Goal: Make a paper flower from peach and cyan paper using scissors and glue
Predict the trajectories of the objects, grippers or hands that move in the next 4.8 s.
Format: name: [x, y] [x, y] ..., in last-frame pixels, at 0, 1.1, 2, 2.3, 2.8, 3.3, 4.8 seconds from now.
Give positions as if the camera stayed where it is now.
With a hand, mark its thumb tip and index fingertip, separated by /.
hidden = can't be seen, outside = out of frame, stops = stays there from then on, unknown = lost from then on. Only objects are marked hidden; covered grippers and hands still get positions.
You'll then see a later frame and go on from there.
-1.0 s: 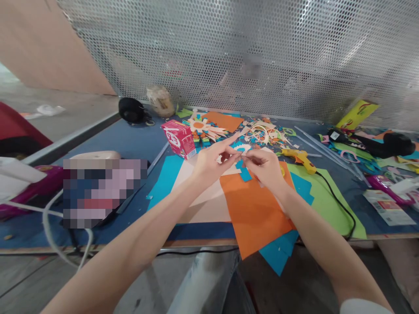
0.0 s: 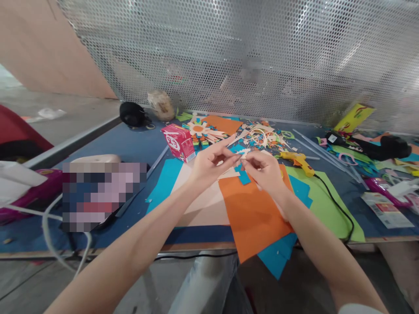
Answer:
peach paper flower with cyan center: [241, 154] [242, 155] [241, 155] [242, 154] [242, 154] [240, 155] [209, 130]
scissors with red and yellow handles: [270, 174] [270, 174] [270, 174] [270, 174] [270, 174] [270, 174] [256, 161]
left hand: [239, 159]/[238, 139] [239, 160]/[234, 131] [238, 156]/[219, 122] [240, 156]/[226, 125] [240, 157]/[211, 119] [237, 154]/[217, 130] [209, 136]/[200, 131]
right hand: [243, 163]/[241, 166] [242, 160]/[241, 165] [241, 162]/[240, 167] [242, 160]/[241, 166] [241, 162]/[240, 165] [241, 162]/[240, 165] [256, 162]/[265, 156]

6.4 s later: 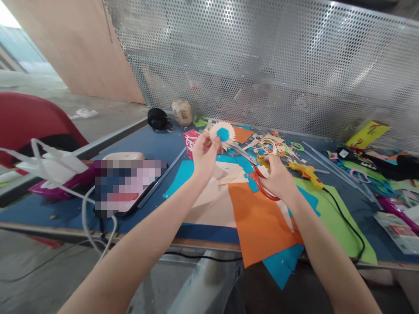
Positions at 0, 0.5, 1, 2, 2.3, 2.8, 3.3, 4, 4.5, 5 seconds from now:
peach paper flower with cyan center: [223, 133] [222, 133] [222, 133] [219, 138] [219, 138] [221, 138] [221, 138] [223, 144] stops
left hand: [222, 136]/[216, 139] [222, 137]/[216, 138] [222, 137]/[215, 138] [226, 138]/[218, 141] [225, 137]/[216, 146] [226, 139]/[218, 144] [228, 140]/[216, 147] [230, 145]/[223, 144] [229, 147]/[224, 147] [231, 149]/[225, 149]
right hand: [251, 172]/[261, 163] [250, 172]/[261, 165] [250, 173]/[261, 166] [250, 175]/[264, 174] [251, 174]/[263, 173] [252, 174]/[261, 167] [250, 175]/[261, 167] [257, 175]/[265, 165] [256, 176]/[265, 166] [259, 174]/[268, 166]

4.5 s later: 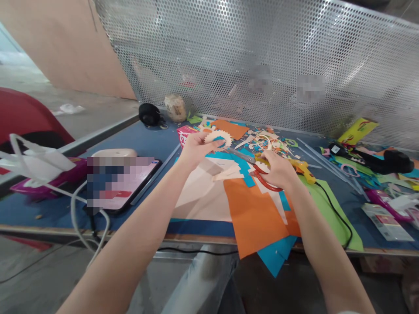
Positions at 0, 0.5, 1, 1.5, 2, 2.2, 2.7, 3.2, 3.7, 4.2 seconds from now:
right hand: [252, 171]/[260, 162] [254, 169]/[263, 161] [251, 169]/[264, 159] [252, 169]/[264, 160] [251, 168]/[262, 162] [249, 171]/[258, 166] [248, 171]/[258, 169] [247, 173]/[265, 173] [248, 173]/[262, 173] [248, 172]/[261, 173]

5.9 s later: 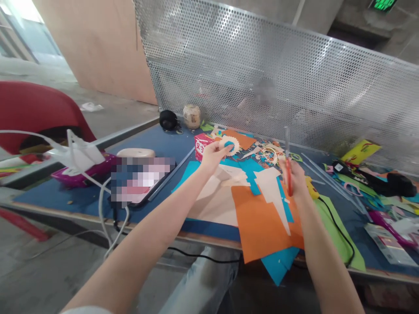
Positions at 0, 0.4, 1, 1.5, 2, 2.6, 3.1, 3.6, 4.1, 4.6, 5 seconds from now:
peach paper flower with cyan center: [229, 146] [235, 152] [249, 168] [248, 168] [249, 174] [250, 177] [250, 175] [250, 178] [249, 176] [247, 168] [245, 164]
scissors with red and yellow handles: [293, 168] [274, 181] [272, 189] stops
left hand: [234, 146]/[225, 152] [242, 154]/[235, 150] [252, 171]/[253, 161] [253, 175]/[254, 154] [251, 177]/[255, 157] [253, 181]/[259, 156] [254, 179]/[256, 154] unknown

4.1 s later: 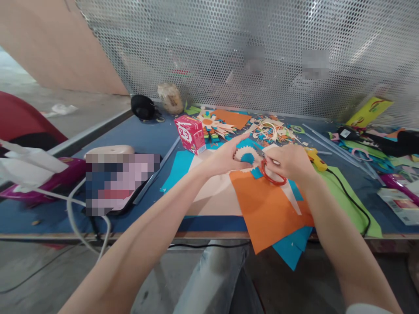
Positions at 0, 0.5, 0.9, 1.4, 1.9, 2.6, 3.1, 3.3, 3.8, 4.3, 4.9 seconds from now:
peach paper flower with cyan center: [247, 158] [244, 149] [241, 144] [245, 146] [252, 141] [252, 141] [253, 143] [252, 144] [258, 145] [257, 147] [276, 132]
left hand: [253, 167]/[255, 135] [250, 154]/[249, 136] [244, 139]/[244, 128] [247, 144]/[248, 132] [248, 150]/[255, 134] [248, 146]/[248, 128] [249, 149]/[248, 125] [249, 151]/[248, 124] [252, 153]/[257, 141] [253, 155]/[256, 140] [275, 188]/[275, 169]
right hand: [269, 157]/[271, 162] [287, 127]/[286, 130] [249, 145]/[249, 151] [250, 151]/[252, 159] [251, 151]/[247, 156] [254, 152]/[245, 154] [251, 154]/[246, 158] [254, 147]/[250, 155] [255, 146]/[253, 156] [253, 149]/[254, 159] [275, 136]/[274, 144]

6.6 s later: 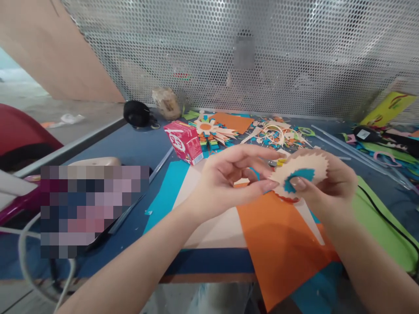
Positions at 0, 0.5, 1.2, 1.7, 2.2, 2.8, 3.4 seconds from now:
peach paper flower with cyan center: [299, 177] [296, 174] [291, 174] [288, 170] [289, 164] [289, 170] [287, 170]
left hand: [273, 187]/[277, 158] [275, 188]/[276, 154] [273, 184]/[274, 147] [270, 182]/[269, 143] unknown
right hand: [285, 180]/[293, 175] [283, 180]/[293, 178] [275, 178]/[283, 177] [276, 172]/[278, 169] [283, 170]/[282, 178] [280, 174]/[289, 183] [275, 173]/[290, 181]

